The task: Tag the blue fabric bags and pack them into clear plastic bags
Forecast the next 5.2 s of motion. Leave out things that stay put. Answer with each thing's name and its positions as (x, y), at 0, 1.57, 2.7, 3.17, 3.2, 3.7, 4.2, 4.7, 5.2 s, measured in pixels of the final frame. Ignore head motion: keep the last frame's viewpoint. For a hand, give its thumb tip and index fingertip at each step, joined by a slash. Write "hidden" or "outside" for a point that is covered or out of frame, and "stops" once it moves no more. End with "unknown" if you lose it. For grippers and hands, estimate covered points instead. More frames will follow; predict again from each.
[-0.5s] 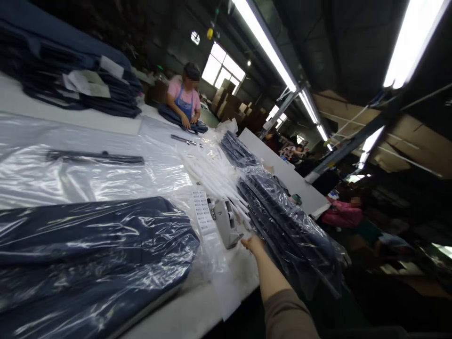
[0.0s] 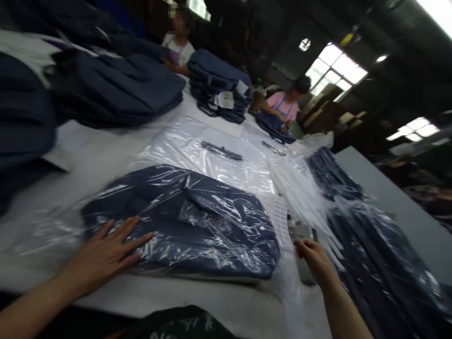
blue fabric bag in clear plastic wrap: hidden (170, 202) (197, 215) (197, 222) (200, 224) (224, 224) stops
strip of barcode stickers: (282, 224) (282, 224) (282, 224) (282, 224) (282, 224) (288, 235) (300, 247) (298, 233) (298, 222)
right hand: (288, 239)/(292, 252) (239, 200)/(246, 197) unknown

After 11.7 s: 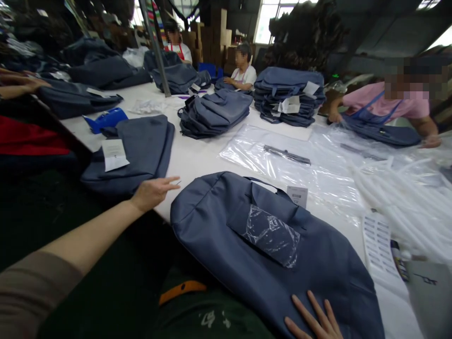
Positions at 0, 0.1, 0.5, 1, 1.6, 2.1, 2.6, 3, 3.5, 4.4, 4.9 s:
blue fabric bag with clear pocket: (270, 255) (272, 258) (252, 250) (274, 220) (283, 215) (300, 216) (322, 234) (322, 234) (322, 234) (322, 234) (316, 236)
black and white hang tags: (297, 197) (297, 197) (297, 197) (297, 197) (291, 206) (299, 207) (329, 211) (316, 201) (317, 202) (319, 216) (317, 235)
left hand: (176, 190)/(187, 190) (205, 226)/(220, 216) (212, 280)/(228, 276) unknown

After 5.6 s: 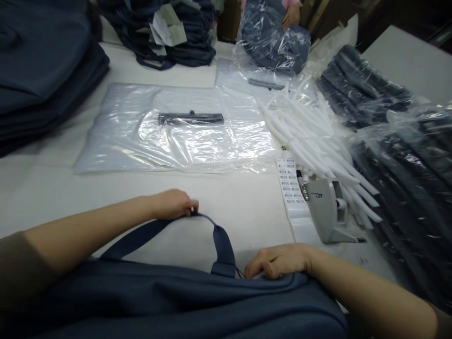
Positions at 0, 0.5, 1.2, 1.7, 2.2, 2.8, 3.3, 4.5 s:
blue fabric bag with clear pocket: (198, 303) (186, 264) (175, 246) (166, 275) (154, 302) (138, 332) (149, 271) (149, 271)
left hand: (190, 219)/(195, 221) (206, 250)/(190, 237) (191, 203)/(191, 231) (73, 236)/(77, 246) (59, 234)/(68, 224) (96, 260)/(116, 253) (122, 209)/(134, 205) (140, 128)/(143, 127)
right hand: (270, 266)/(244, 292) (251, 226)/(242, 232) (243, 214)/(242, 222) (253, 210)/(252, 208) (228, 234)/(212, 227) (212, 252)/(205, 247) (208, 210)/(199, 197) (210, 131)/(211, 130)

